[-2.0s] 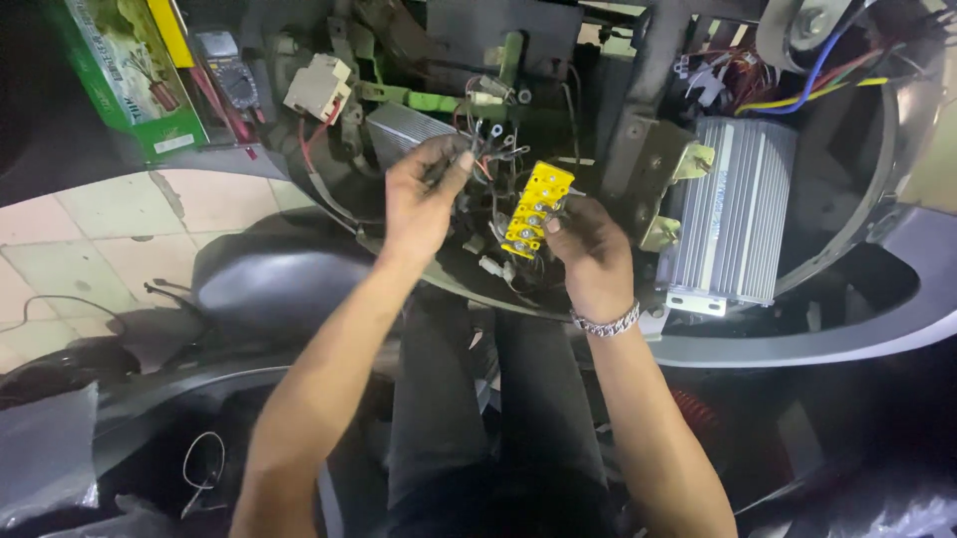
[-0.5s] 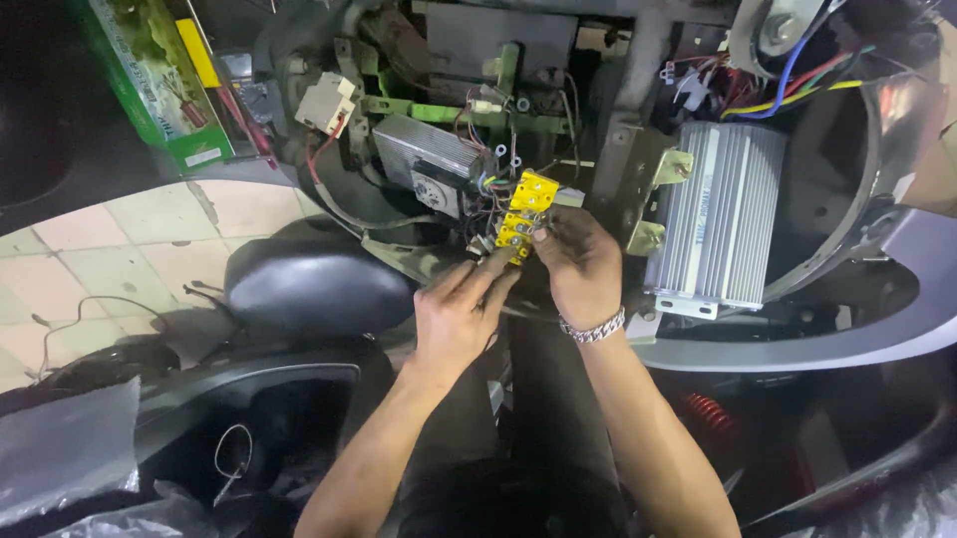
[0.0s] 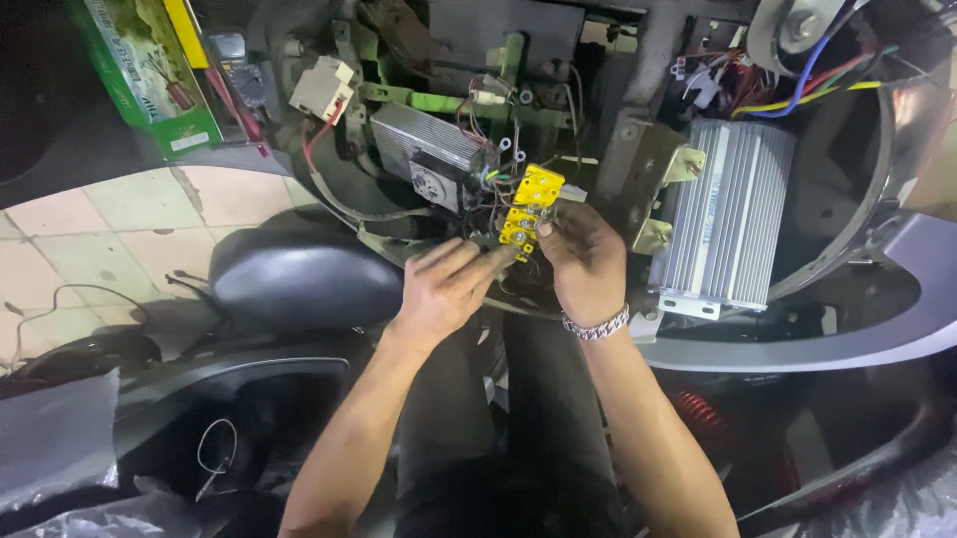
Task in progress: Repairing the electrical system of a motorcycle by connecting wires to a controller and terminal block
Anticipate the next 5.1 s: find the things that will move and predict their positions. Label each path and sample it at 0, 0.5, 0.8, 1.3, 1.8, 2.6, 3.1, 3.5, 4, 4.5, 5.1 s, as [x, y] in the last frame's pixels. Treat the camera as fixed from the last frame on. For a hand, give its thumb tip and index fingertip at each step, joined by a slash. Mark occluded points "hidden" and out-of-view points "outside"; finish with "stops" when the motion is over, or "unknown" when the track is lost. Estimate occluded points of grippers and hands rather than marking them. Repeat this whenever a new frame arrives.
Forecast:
bundle of colored wires with ring terminals: [501, 167] [501, 167] [501, 167] [501, 167] [501, 167] [501, 167] [501, 167] [501, 167] [478, 195] [460, 186] [486, 155]
left hand: [505, 256]/[511, 253] [497, 255]/[511, 253] [495, 261]/[509, 254] [492, 260]/[504, 252] [509, 262]/[508, 247] [483, 241]/[485, 235] [468, 268]/[483, 251] [466, 231]/[474, 216] [472, 210]/[480, 201] [465, 199]/[453, 185] [504, 172]/[500, 158]

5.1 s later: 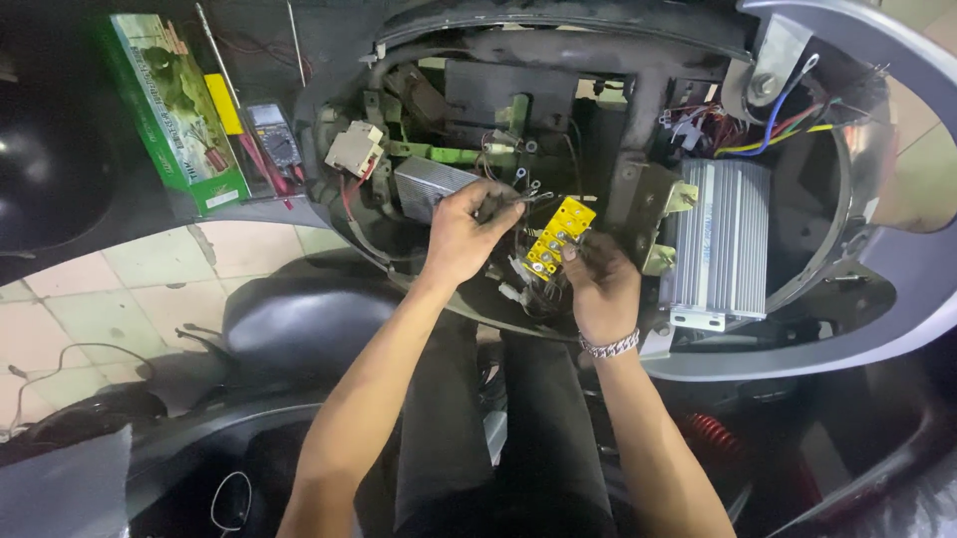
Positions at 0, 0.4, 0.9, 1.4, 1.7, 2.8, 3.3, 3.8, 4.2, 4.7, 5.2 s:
yellow terminal block: [559, 238] [561, 239] [559, 238] [555, 245] [550, 243] [559, 243] [556, 244] [548, 247] stops
bundle of colored wires with ring terminals: [516, 196] [523, 206] [523, 206] [523, 206] [523, 206] [513, 158] [529, 161] stops
left hand: [522, 210]/[517, 198] [522, 242]/[519, 223] [511, 260]/[516, 256] [503, 283]/[521, 266] [508, 283]/[515, 272] [544, 87]/[537, 75] [544, 233]/[532, 226] [557, 233]/[545, 250] [552, 234]/[537, 259] [560, 244]/[538, 258] [553, 235]/[532, 258]
right hand: [565, 246]/[570, 241] [565, 247]/[574, 238] [565, 248]/[571, 240] [566, 243]/[565, 243] [560, 248]/[564, 249] [570, 255]/[576, 240] [564, 251]/[567, 239] [567, 261]/[576, 247] [572, 251]/[575, 244] [573, 242]/[588, 253] [582, 246]/[584, 238]

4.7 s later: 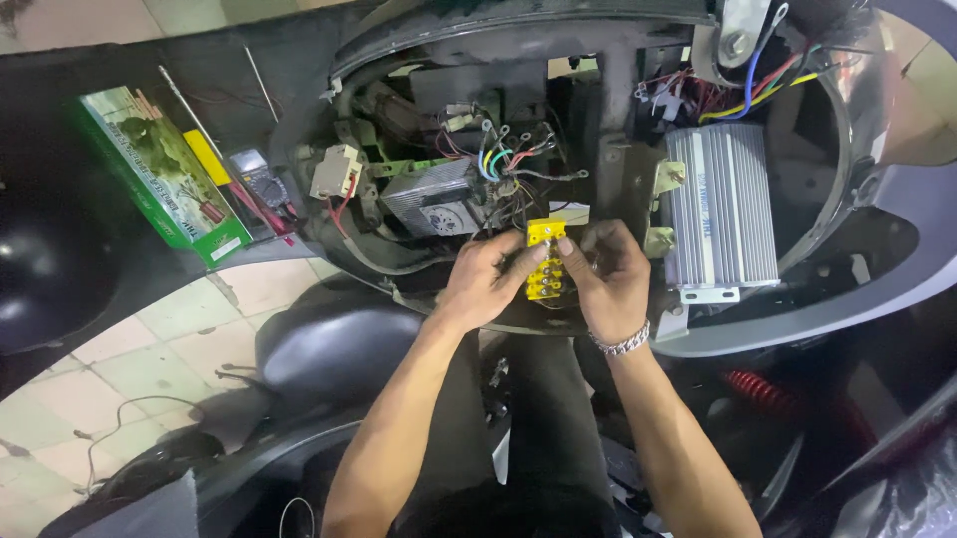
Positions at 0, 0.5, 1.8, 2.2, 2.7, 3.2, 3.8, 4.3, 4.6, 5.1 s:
yellow terminal block: [546, 259] [538, 257] [530, 263] [528, 259] [520, 253] [489, 272] [507, 275] [528, 290] [479, 251] [496, 259]
silver ribbed controller with colored wires: [719, 209] [719, 209] [719, 209] [719, 209] [719, 209] [719, 209] [719, 209] [719, 209] [693, 226] [792, 318]
left hand: [549, 246]/[531, 262] [541, 238]/[525, 264] [539, 259]/[529, 262] [533, 275]/[518, 258] [524, 251]/[518, 253] [481, 271]/[483, 270] [511, 269]/[509, 275] [589, 252]/[579, 234] [747, 142]/[696, 142] [878, 243]/[798, 258]
right hand: [566, 237]/[583, 246] [573, 242]/[575, 233] [545, 242]/[558, 243] [544, 239]/[557, 237] [567, 254]/[569, 234] [561, 306]/[566, 299] [529, 303]/[534, 288] [531, 291]/[529, 276] [524, 285]/[524, 272] [530, 323]/[528, 303]

